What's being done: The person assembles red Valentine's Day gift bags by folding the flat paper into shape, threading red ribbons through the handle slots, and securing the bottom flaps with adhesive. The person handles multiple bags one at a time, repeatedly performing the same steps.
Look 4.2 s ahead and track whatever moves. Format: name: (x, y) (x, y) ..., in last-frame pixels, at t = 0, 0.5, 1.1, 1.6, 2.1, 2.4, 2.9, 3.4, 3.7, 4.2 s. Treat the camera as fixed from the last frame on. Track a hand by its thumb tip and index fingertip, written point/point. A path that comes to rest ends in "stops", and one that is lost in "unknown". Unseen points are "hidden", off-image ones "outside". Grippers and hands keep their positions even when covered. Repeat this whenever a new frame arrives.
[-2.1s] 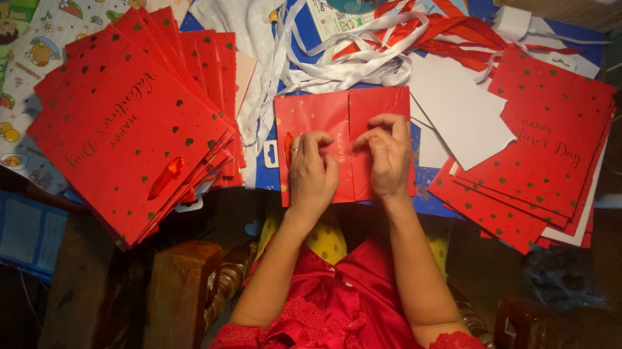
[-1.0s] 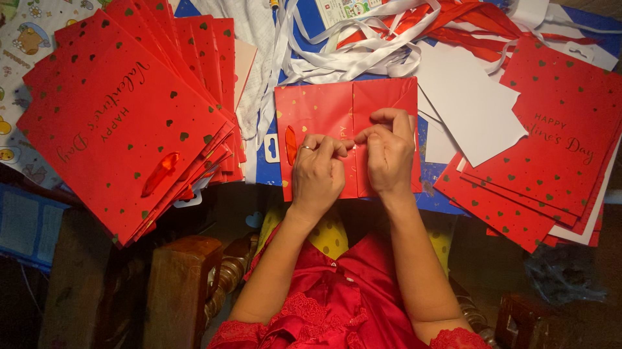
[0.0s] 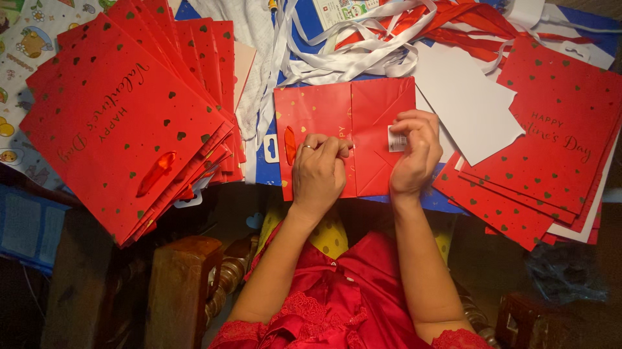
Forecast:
left hand: (335, 155)/(344, 152) (340, 150)/(345, 136) (335, 144)/(340, 135) (349, 144)/(342, 141) (348, 141)/(341, 142) (347, 141)/(342, 141) (341, 145)/(345, 136) (365, 166)/(350, 128) (365, 166)/(357, 134) (383, 197)/(350, 131)
right hand: (416, 133)/(393, 131) (412, 132)/(392, 132) (388, 137)/(371, 135) (385, 150)/(371, 142) (381, 150)/(366, 142) (375, 151)/(361, 140) (380, 148)/(369, 133) (390, 148)/(379, 128) (390, 147)/(380, 127) (397, 143)/(388, 129)

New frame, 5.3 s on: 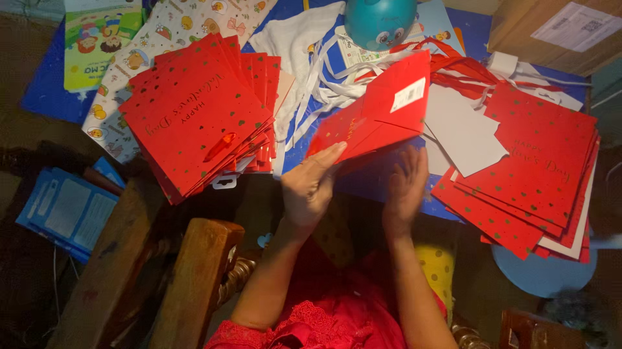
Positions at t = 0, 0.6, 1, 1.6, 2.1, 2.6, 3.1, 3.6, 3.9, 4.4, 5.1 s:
red Valentine's gift bag: (374, 111) (210, 79) (198, 108) (196, 124) stops
red Valentine's gift bag: (530, 155) (530, 155) (530, 155) (530, 155) (530, 155) (531, 163) (550, 160) (530, 174) (534, 179) (553, 181) (403, 165)
left hand: (333, 165)/(340, 146) (198, 178)/(164, 158) (261, 150)/(255, 131) (393, 193)/(403, 179) (461, 213)/(486, 198) (473, 207)/(486, 194) (487, 193)/(513, 181) (469, 197)/(490, 184) (453, 189)/(460, 176) (414, 149)/(434, 153) (320, 165)/(350, 150)
right hand: (400, 173)/(425, 150) (302, 120)/(292, 112) (292, 134)/(291, 116) (420, 181)/(415, 170) (518, 214)/(518, 202) (537, 236)/(536, 228) (530, 240)/(543, 229) (518, 217)/(562, 217) (531, 219)/(585, 214) (596, 245)/outside (456, 177)/(461, 152)

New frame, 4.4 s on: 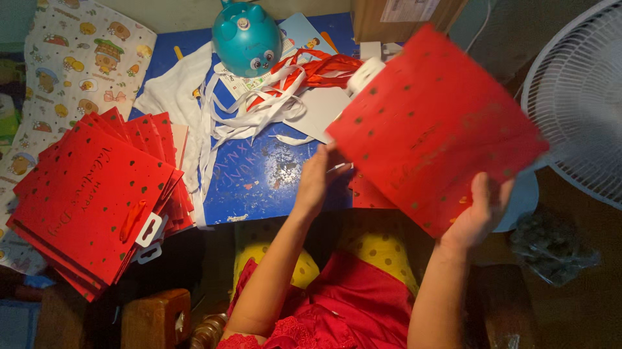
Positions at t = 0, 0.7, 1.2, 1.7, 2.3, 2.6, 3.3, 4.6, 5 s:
red Valentine's gift bag: (435, 133) (311, 165) (284, 170) (306, 164) (259, 142) (248, 145) (250, 145) (261, 152) (267, 187)
white cardboard insert: (319, 111) (319, 111) (319, 111) (319, 111) (319, 111) (319, 111) (319, 111) (343, 119) (359, 119)
left hand: (320, 146)/(342, 143) (231, 195)/(263, 169) (231, 198)/(234, 176) (314, 193)/(320, 177) (256, 183)/(263, 165) (237, 162)/(239, 138) (223, 161)/(220, 147) (236, 218)/(244, 198) (219, 228)/(222, 215)
right hand: (480, 176)/(507, 152) (358, 159)/(357, 135) (332, 161)/(337, 136) (355, 219)/(351, 201) (278, 188)/(279, 183) (290, 198)/(285, 193) (346, 147)/(377, 118) (349, 153)/(376, 124) (386, 128)/(396, 124)

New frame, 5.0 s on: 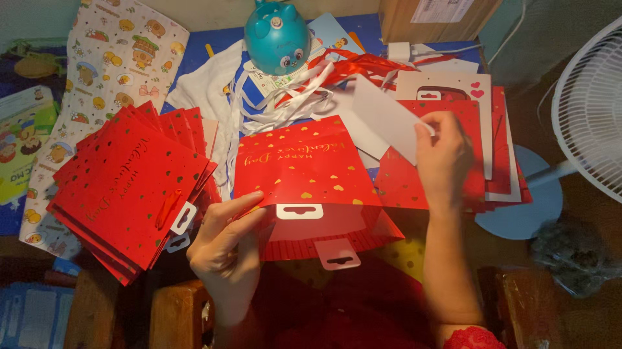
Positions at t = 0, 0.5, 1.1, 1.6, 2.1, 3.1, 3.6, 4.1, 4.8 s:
red Valentine's gift bag: (306, 181) (321, 166) (317, 146) (314, 162) (330, 144) (333, 148) (331, 152) (322, 148) (303, 148)
white cardboard insert: (391, 118) (451, 39) (291, 154) (284, 185) hidden hidden hidden hidden hidden
left hand: (257, 220)/(263, 206) (280, 189)/(282, 157) (255, 177)/(260, 121) (233, 162)/(231, 152) (272, 166)/(261, 130) (267, 181)/(272, 130) (262, 191)/(269, 144) (264, 195)/(270, 150) (244, 183)/(242, 144)
right hand: (416, 128)/(427, 124) (502, 71)/(503, 70) (403, 121)/(392, 111) (408, 181)/(392, 166) (382, 182)/(377, 163) (322, 143)/(320, 138) (294, 156)/(294, 150) (288, 150)/(292, 143) (293, 169)/(293, 160)

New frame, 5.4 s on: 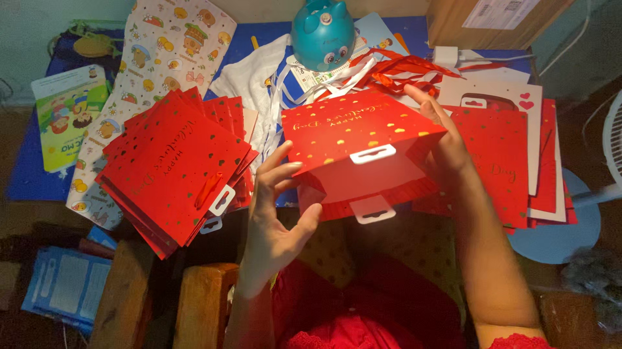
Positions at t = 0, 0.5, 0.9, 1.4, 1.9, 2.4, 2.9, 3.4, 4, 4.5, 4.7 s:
red Valentine's gift bag: (360, 147) (349, 184) (345, 185) (346, 188) (346, 186) (346, 187) (344, 185) (335, 169) (332, 169) (332, 162) (331, 161)
red ribbon: hidden hidden hidden hidden hidden hidden hidden (378, 84) (447, 151) (407, 165) (409, 164)
left hand: (312, 207)/(295, 164) (296, 166)/(285, 145) (308, 164)/(289, 129) (320, 173)/(313, 147) (344, 177)/(332, 154) (358, 192)/(330, 154) (353, 252)/(355, 197) (365, 235)/(350, 181) (366, 235)/(351, 183) (348, 236)/(337, 185) (334, 229)/(326, 192)
right hand: (431, 103)/(409, 90) (407, 126)/(402, 109) (381, 143)/(388, 118) (391, 164)/(379, 144) (387, 157)/(375, 160) (370, 160)/(370, 174) (367, 159)/(365, 169) (381, 96)/(378, 97) (455, 141)/(458, 150) (399, 135)/(410, 139) (404, 134)/(413, 137)

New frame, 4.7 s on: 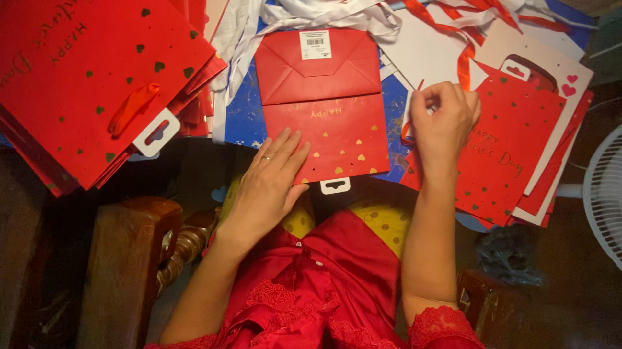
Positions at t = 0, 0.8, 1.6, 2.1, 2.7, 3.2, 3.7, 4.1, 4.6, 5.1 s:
red Valentine's gift bag: (323, 107) (321, 98) (319, 96) (330, 109) (329, 109) (330, 110) (331, 115) stops
red ribbon: (408, 131) (396, 101) (391, 105) (413, 221) (341, 176) (338, 176) (336, 177) (334, 177) (324, 166) (313, 167)
left hand: (306, 189)/(307, 145) (299, 173)/(291, 174) (293, 171)/(288, 162) (327, 168)/(323, 164) (330, 160)/(329, 157) (332, 169)/(329, 158) (339, 179)/(335, 174) (328, 169)/(329, 167) (301, 149)/(305, 148) (277, 137)/(279, 143)
right hand: (416, 92)/(425, 101) (332, 160)/(328, 156) (320, 158)/(314, 153) (475, 220)/(485, 220) (346, 173)/(348, 171) (340, 179)/(348, 180) (350, 194)/(365, 177) (352, 188)/(372, 164) (356, 192)/(363, 171) (360, 194)/(362, 174)

